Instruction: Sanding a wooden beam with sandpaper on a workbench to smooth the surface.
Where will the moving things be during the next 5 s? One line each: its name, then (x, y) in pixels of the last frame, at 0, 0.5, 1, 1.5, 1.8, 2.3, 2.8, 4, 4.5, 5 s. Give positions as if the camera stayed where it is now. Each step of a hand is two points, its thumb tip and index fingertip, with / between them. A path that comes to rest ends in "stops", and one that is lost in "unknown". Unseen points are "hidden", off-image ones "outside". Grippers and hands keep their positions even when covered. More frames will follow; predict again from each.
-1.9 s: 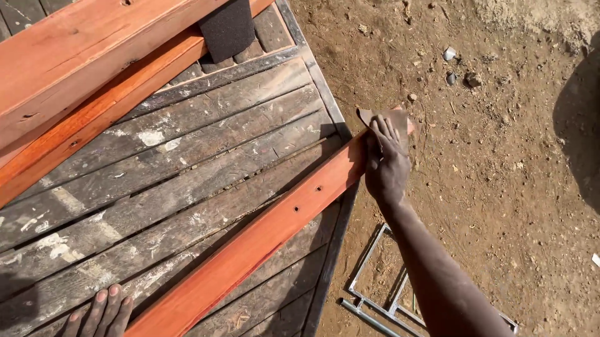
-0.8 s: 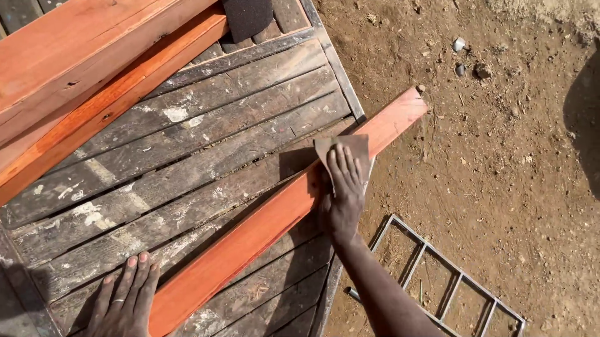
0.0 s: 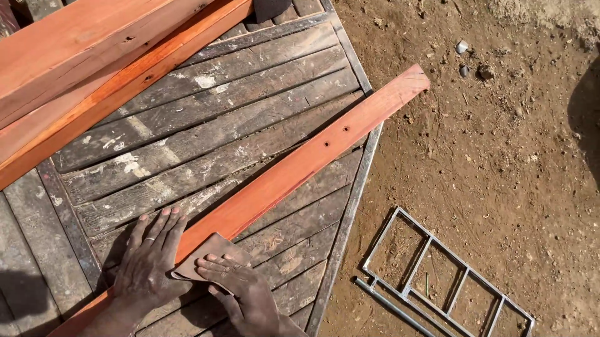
narrow reddish wooden beam: (239, 213) (195, 274) (122, 302) outside outside outside outside (219, 244) (224, 234) (231, 231)
folded brown-purple sandpaper: (211, 259) outside outside outside outside outside outside (403, 128) (405, 121) (350, 163)
left hand: (205, 285)/(182, 216) (185, 309)/(169, 263) (98, 312)/(108, 289) outside outside outside outside (242, 248)/(236, 204) (236, 247)/(233, 204) (239, 246)/(230, 199)
right hand: (217, 291)/(203, 269) outside outside outside outside outside/(393, 335) outside (404, 138)/(405, 116) (388, 157)/(382, 129) (348, 177)/(354, 153)

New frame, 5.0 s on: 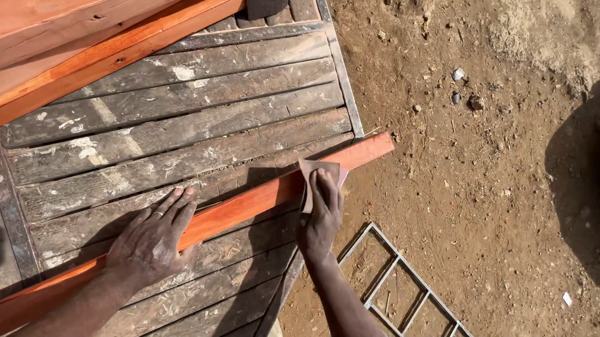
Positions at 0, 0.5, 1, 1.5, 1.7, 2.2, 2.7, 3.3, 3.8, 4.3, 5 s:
narrow reddish wooden beam: (197, 227) (204, 222) (201, 227) (200, 225) (195, 226) (184, 231) (169, 238) (177, 236) (183, 230) (184, 234) (113, 260)
folded brown-purple sandpaper: (321, 180) (330, 170) (387, 137) (243, 201) (317, 163) (330, 171) (263, 187) (246, 205) (285, 184) (242, 206) (206, 218)
left hand: (199, 245)/(197, 198) (200, 244)/(198, 197) (202, 243)/(198, 196) (198, 245)/(194, 198) (196, 244)/(194, 197) (202, 245)/(189, 189) (142, 206)/(147, 177) (152, 206)/(153, 180) (166, 211)/(165, 182) (163, 210)/(163, 182) (224, 234)/(216, 203)
right hand: (317, 193)/(326, 170) (337, 193)/(332, 158) (389, 155)/(387, 138) (256, 218)/(253, 186) (310, 195)/(306, 165) (310, 208)/(307, 173) (250, 223)/(251, 193) (258, 221)/(254, 191) (282, 216)/(285, 184) (243, 227)/(249, 192) (274, 160)/(259, 151)

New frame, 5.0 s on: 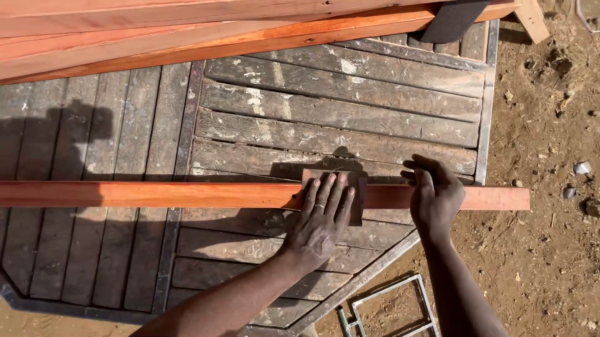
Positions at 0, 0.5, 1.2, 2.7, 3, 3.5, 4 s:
narrow reddish wooden beam: (244, 195) (221, 190) (224, 186) (181, 180) (198, 174) (164, 169) (118, 190)
folded brown-purple sandpaper: (333, 195) (113, 183) (141, 186) (197, 188) (271, 200) (159, 203) outside
left hand: (339, 215)/(351, 186) (136, 201)/(135, 181) (164, 203)/(167, 182) (217, 192)/(205, 181) (279, 220)/(281, 207) (163, 220)/(158, 195) outside
right hand: (409, 171)/(402, 159) (409, 145)/(417, 155) (399, 165)/(427, 188) (402, 151)/(426, 172) (424, 168)/(428, 170) (347, 158)/(353, 149) (164, 210)/(171, 185)

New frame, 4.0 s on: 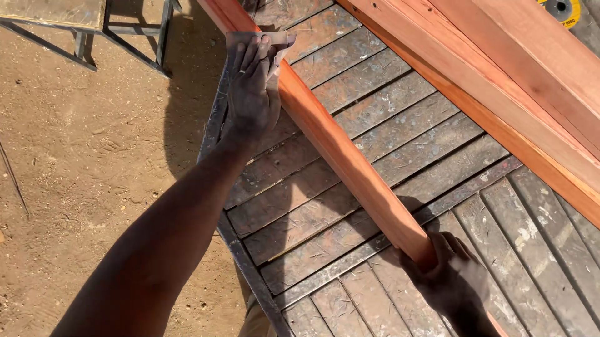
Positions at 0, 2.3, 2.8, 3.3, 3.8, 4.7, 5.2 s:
narrow reddish wooden beam: (370, 192) (391, 222) (327, 139) (307, 100) (300, 93) (302, 93) (297, 88)
folded brown-purple sandpaper: (260, 49) (364, 185) (290, 79) outside outside (252, 5) outside
left hand: (284, 76)/(289, 55) (363, 205)/(379, 188) (301, 98)/(298, 87) outside outside (244, 27)/(258, 8) outside
right hand: (403, 256)/(426, 243) (412, 305)/(440, 266) (311, 119)/(328, 118) (298, 122)/(327, 114) stops

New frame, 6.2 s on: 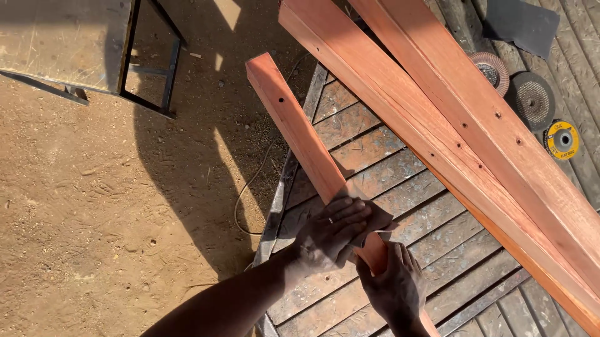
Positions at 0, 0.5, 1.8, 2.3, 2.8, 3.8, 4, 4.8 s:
narrow reddish wooden beam: (347, 211) (355, 222) (369, 204) (361, 211) (387, 265) (387, 265) (387, 265) (343, 204)
folded brown-purple sandpaper: (366, 220) (284, 79) (384, 257) (301, 122) (363, 290) outside outside (371, 219)
left hand: (351, 223)/(363, 207) (303, 99)/(305, 102) (374, 273)/(383, 258) (307, 152)/(313, 128) (359, 282)/(352, 291) outside outside (274, 52)/(283, 54)
right hand: (361, 262)/(375, 260) (361, 260)/(380, 254) (378, 254)/(372, 245) (363, 260)/(383, 251) (386, 311)/(398, 287) outside outside (362, 194)/(366, 200)

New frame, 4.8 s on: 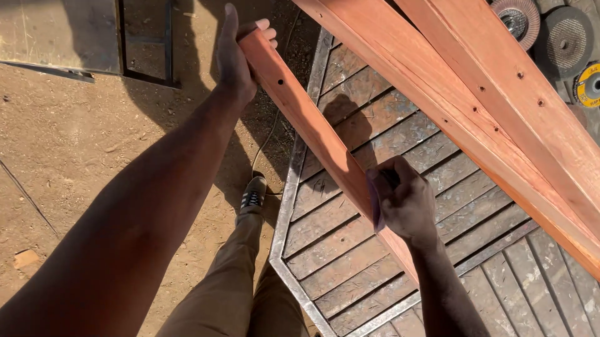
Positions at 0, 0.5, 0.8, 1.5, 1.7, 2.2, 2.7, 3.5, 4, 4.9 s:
narrow reddish wooden beam: (352, 183) (340, 160) (340, 159) (337, 153) (333, 150) (323, 140) (321, 139) (320, 141) (317, 137) (320, 143)
folded brown-purple sandpaper: (377, 198) (365, 178) (362, 173) (327, 128) (346, 152) (320, 122) (295, 95) (339, 178) (325, 161) (348, 179)
left hand: (271, 33)/(282, 34) (243, 28)/(249, 36) (241, 28)/(244, 39) (245, 31)/(250, 40) (247, 32)/(250, 40) (250, 29)/(256, 33) (248, 29)/(257, 32) (247, 38)/(256, 41) (248, 33)/(256, 36) (247, 38)/(257, 41)
right hand: (369, 175)/(372, 182) (350, 155)/(356, 164) (346, 147)/(355, 160) (311, 104)/(318, 112) (325, 124)/(335, 135) (303, 84)/(308, 88) (277, 56)/(288, 61) (327, 157)/(344, 144) (305, 139)/(331, 126) (335, 150)/(349, 152)

